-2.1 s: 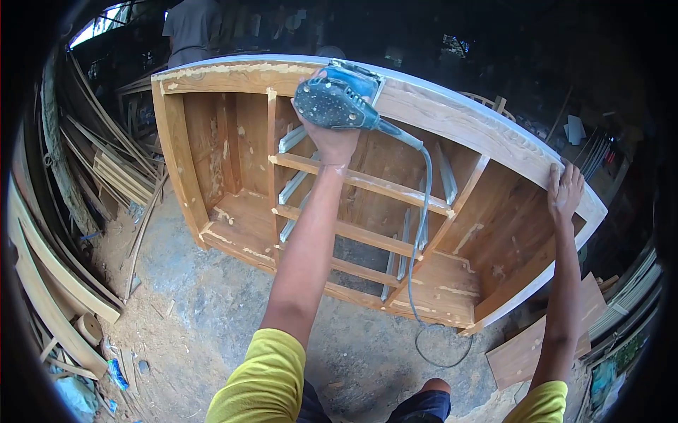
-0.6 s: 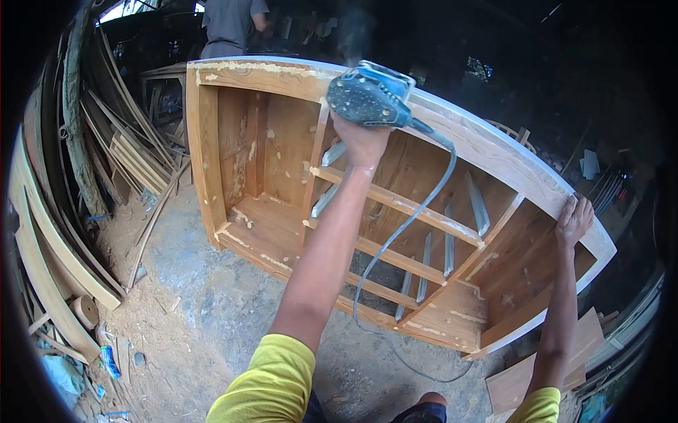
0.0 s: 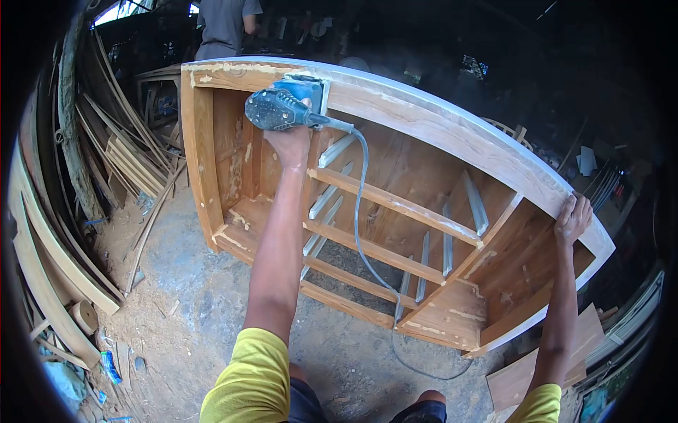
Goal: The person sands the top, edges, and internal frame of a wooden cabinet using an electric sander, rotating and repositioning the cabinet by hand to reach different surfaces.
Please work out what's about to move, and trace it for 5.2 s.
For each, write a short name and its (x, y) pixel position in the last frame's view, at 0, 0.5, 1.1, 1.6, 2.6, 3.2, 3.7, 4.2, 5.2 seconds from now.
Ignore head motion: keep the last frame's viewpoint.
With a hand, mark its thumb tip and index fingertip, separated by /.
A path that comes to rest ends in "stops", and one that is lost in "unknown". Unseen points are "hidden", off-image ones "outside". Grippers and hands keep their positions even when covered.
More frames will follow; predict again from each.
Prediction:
blue electric palm sander: (286, 104) (335, 108) (509, 177) (345, 84) (458, 142) (387, 120) (387, 125) (406, 128) (586, 238)
left hand: (311, 100)/(279, 88) (361, 112)/(327, 90) (513, 196)/(514, 150) (373, 82)/(347, 77) (481, 153)/(453, 115) (422, 123)/(387, 106) (412, 126)/(374, 110) (431, 136)/(396, 104) (565, 241)/(582, 208)
right hand: (572, 196)/(575, 193) (571, 195)/(574, 194) (576, 197)/(575, 193) (574, 195)/(574, 194) (574, 196)/(576, 197) (575, 197)/(575, 196) (575, 196)/(576, 196) (574, 195)/(576, 194) (579, 242)/(601, 231)

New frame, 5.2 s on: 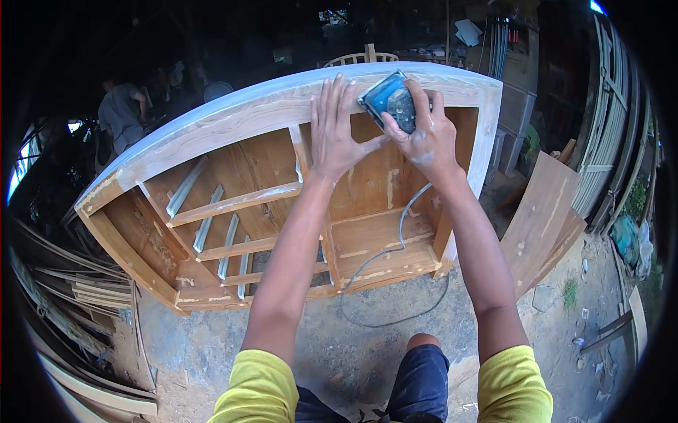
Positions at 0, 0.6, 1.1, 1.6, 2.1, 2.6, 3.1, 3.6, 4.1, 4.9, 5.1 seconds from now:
blue electric palm sander: (390, 104) (334, 116) (491, 95) (489, 200) (451, 272) (484, 209) (518, 92) (491, 208) (463, 266) (505, 152) (516, 95)
left hand: (376, 125)/(351, 82) (264, 189)/(258, 194) (260, 180)/(254, 187) (249, 178)/(236, 188) (243, 177)/(234, 195) (245, 179)/(234, 194) (250, 180)/(242, 190) (248, 175)/(238, 195) (245, 177)/(234, 195) (251, 179)/(243, 189) (251, 180)/(243, 190)
right hand: (385, 115)/(408, 80) (332, 148)/(316, 110) (488, 101)/(513, 82) (489, 201)/(506, 204) (456, 272)/(459, 282) (477, 218)/(501, 210) (526, 94)/(542, 88) (501, 206)/(500, 203) (471, 262)/(472, 266) (498, 161)/(522, 147) (509, 102)/(533, 87)

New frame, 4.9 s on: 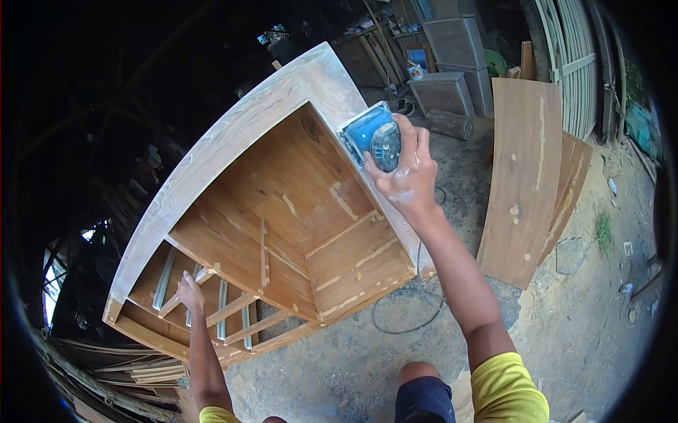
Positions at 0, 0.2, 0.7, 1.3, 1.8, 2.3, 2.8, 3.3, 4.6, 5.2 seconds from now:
blue electric palm sander: (372, 137) (317, 54) (396, 182) (259, 98) (176, 204) (132, 256) (117, 294) (118, 317) (144, 244) (117, 287)
left hand: (184, 271)/(189, 276) (185, 271)/(189, 277) (186, 271)/(189, 276) (187, 271)/(189, 272) (191, 269)/(195, 276) (174, 292)/(175, 289) (186, 321)/(173, 312) (191, 322)/(176, 309) (192, 322)/(186, 315) (195, 324)/(189, 316)
right hand: (372, 155)/(395, 114) (320, 70)/(335, 19) (397, 199)/(419, 166) (267, 108)/(266, 52) (191, 200)/(154, 165) (147, 259)/(116, 247) (128, 297)/(106, 290) (132, 325)/(113, 319) (142, 247)/(134, 229) (130, 295)/(104, 283)

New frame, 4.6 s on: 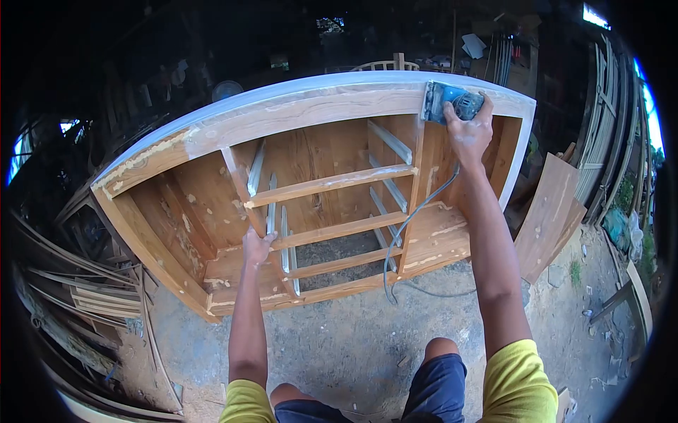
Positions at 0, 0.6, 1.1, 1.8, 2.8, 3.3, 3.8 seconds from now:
blue electric palm sander: (450, 104) (338, 103) (340, 75) (152, 131) (72, 193) (123, 155) (200, 140)
left hand: (275, 232)/(265, 222) (275, 237)/(263, 226) (278, 236)/(264, 226) (151, 238)/(130, 244) stops
right hand: (448, 104)/(480, 93) (328, 130)/(330, 80) (333, 63)/(337, 27) (134, 128)/(143, 88) (75, 204)/(70, 178) (128, 166)/(118, 134) (210, 149)/(199, 114)

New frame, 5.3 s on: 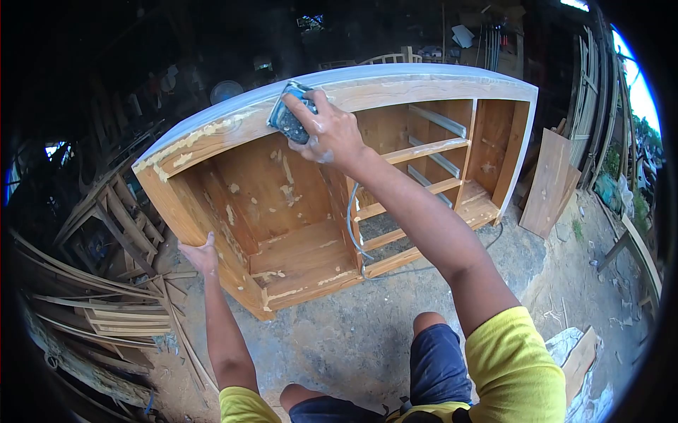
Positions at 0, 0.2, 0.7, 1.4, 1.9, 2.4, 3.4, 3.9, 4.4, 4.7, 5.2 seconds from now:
blue electric palm sander: (295, 113) (356, 100) (447, 96) (267, 126) (252, 139) (211, 153) (230, 126) (159, 171) (230, 136) (205, 138) (227, 134)
left hand: (210, 233)/(180, 236) (210, 232)/(180, 236) (209, 232)/(179, 236) (210, 233)/(180, 237) (212, 235)/(181, 241) (210, 235)/(179, 240) (211, 235)/(179, 240) (212, 235)/(180, 240) (263, 203)/(207, 176) (229, 148)/(195, 139) (249, 123)/(202, 121)
right hand: (294, 142)/(285, 98) (351, 120)/(363, 79) (448, 97)/(470, 81) (278, 156)/(252, 119) (267, 166)/(236, 134) (227, 179)/(192, 151) (241, 144)/(220, 109) (174, 195)/(146, 165) (227, 152)/(229, 110) (192, 162)/(197, 123) (339, 71)/(347, 55)

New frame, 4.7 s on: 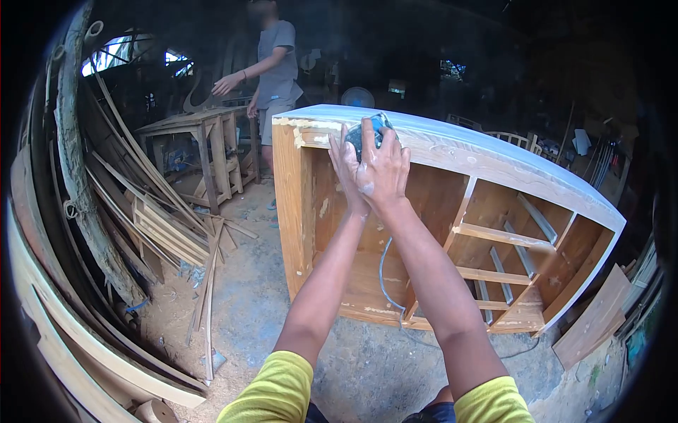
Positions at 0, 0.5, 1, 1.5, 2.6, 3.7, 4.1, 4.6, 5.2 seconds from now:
blue electric palm sander: (367, 135) (384, 143) (346, 147) (298, 139) (372, 138) (273, 134) (310, 141) (340, 151) (347, 150)
left hand: (381, 155)/(356, 130) (406, 145)/(369, 119) (366, 144)/(337, 135) (315, 132)/(289, 130) (391, 140)/(364, 126) (289, 124)/(273, 123) (326, 138)/(300, 128) (355, 148)/(328, 138) (356, 144)/(331, 137)
right hand: (346, 148)/(367, 119) (491, 141)/(501, 130) (503, 151)/(507, 152) stops

